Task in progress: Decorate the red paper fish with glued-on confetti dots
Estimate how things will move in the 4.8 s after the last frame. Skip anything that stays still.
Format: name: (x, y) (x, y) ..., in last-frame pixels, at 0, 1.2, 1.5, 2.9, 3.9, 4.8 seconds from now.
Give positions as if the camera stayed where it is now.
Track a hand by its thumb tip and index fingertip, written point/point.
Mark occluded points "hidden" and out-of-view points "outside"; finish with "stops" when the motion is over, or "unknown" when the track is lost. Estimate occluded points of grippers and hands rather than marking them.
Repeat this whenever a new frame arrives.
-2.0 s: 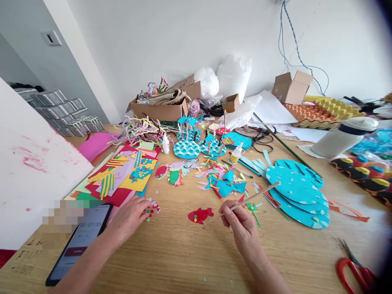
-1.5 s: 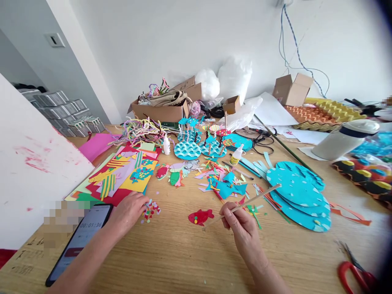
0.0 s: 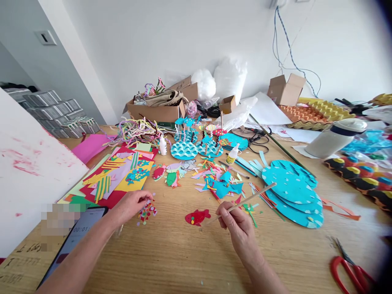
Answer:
left hand: (147, 201)/(152, 202) (145, 202)/(148, 204) (145, 201)/(143, 203) (160, 196)/(161, 199) (190, 212)/(195, 218) (190, 213)/(194, 217)

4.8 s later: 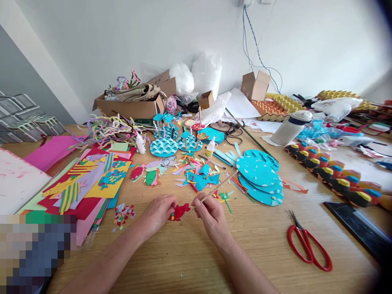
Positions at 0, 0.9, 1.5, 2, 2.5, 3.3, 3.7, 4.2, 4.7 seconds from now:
thin wooden stick: (215, 189) (207, 198) (207, 197) (202, 200) (208, 199) stops
left hand: (170, 210)/(174, 213) (170, 209)/(174, 212) (169, 209)/(173, 214) (167, 209)/(171, 213) (133, 196)/(133, 198) (114, 204)/(118, 207) (115, 212)/(117, 217) (111, 228)/(117, 231) (126, 220)/(126, 226)
right hand: (195, 200)/(195, 211) (191, 200)/(189, 207) (190, 202)/(189, 209) (187, 204)/(185, 211) (191, 202)/(189, 210) stops

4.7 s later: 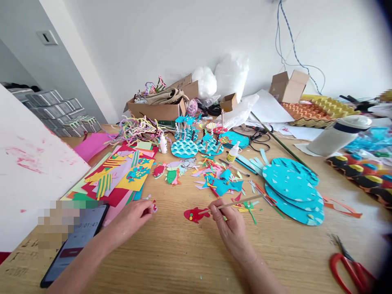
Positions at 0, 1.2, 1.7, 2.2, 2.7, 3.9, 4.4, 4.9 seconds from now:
thin wooden stick: (231, 204) (221, 204) (219, 204) (216, 204) (226, 198) (219, 206) (222, 204) (216, 205)
left hand: (150, 213)/(150, 218) (188, 209)/(190, 214) (188, 209)/(190, 214) (182, 214)/(188, 220) (183, 216)/(187, 222) (186, 217)/(190, 222) stops
right hand: (212, 206)/(211, 216) (207, 205)/(204, 212) (204, 206)/(201, 212) (203, 206)/(201, 213) (211, 200)/(208, 208) (204, 207)/(200, 214) stops

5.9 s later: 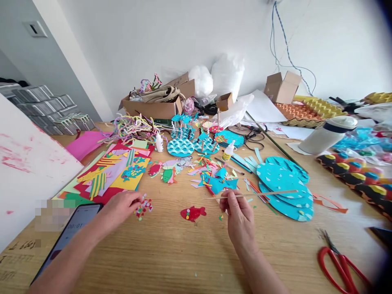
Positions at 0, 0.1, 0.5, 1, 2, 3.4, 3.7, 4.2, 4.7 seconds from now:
thin wooden stick: (256, 194) (255, 194) (253, 194) (253, 194) (248, 193) (208, 184) (209, 183) (215, 186) (240, 181)
left hand: (142, 202)/(144, 206) (138, 207)/(139, 210) (137, 209)/(139, 212) (137, 207)/(136, 212) (140, 210)/(146, 212) (197, 205)/(197, 197) (196, 204)/(197, 200) (200, 207)/(202, 205) (173, 195)/(171, 197)
right hand: (229, 193)/(222, 198) (228, 194)/(221, 198) (227, 195)/(221, 199) (227, 195)/(220, 199) (224, 195)/(217, 200) (201, 209)/(199, 208) (204, 207)/(202, 210) (204, 205)/(203, 207) (219, 201)/(222, 205)

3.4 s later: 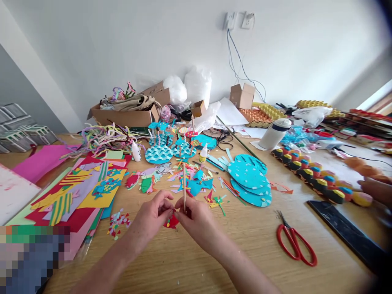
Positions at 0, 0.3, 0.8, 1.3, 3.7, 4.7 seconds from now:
thin wooden stick: (184, 188) (186, 186) (190, 189) (209, 182) (196, 187) (193, 192)
left hand: (174, 211)/(174, 202) (173, 210)/(175, 206) (177, 211)/(179, 209) (150, 204)/(149, 207) (141, 227)/(144, 227) (178, 209)/(183, 216)
right hand: (179, 213)/(177, 213) (182, 211)/(180, 215) (181, 209)/(180, 211) (192, 203)/(195, 206) (182, 215)/(184, 217) (187, 212)/(186, 217)

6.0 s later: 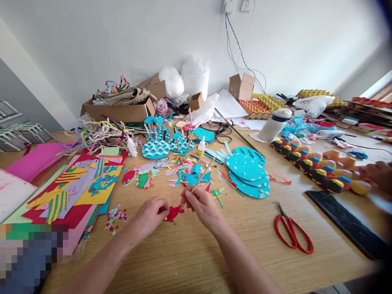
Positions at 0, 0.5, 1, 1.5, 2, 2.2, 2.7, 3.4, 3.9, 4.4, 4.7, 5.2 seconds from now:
thin wooden stick: (198, 182) (196, 187) (193, 190) (190, 193) (187, 196) (185, 197) (186, 198) (185, 198) (184, 197) (184, 198) (184, 198) (209, 185)
left hand: (167, 210)/(168, 215) (169, 212)/(170, 218) (166, 212)/(169, 217) (159, 214)/(162, 218) (158, 217)/(165, 220) stops
right hand: (185, 192)/(182, 198) (184, 191)/(183, 200) (180, 197)/(178, 205) (176, 201)/(174, 209) (174, 203)/(171, 211) (173, 205)/(170, 212) (173, 205)/(171, 213) (172, 204)/(170, 211) (173, 205)/(170, 213) (172, 205)/(169, 212) (173, 204)/(171, 211) (188, 193)/(184, 197)

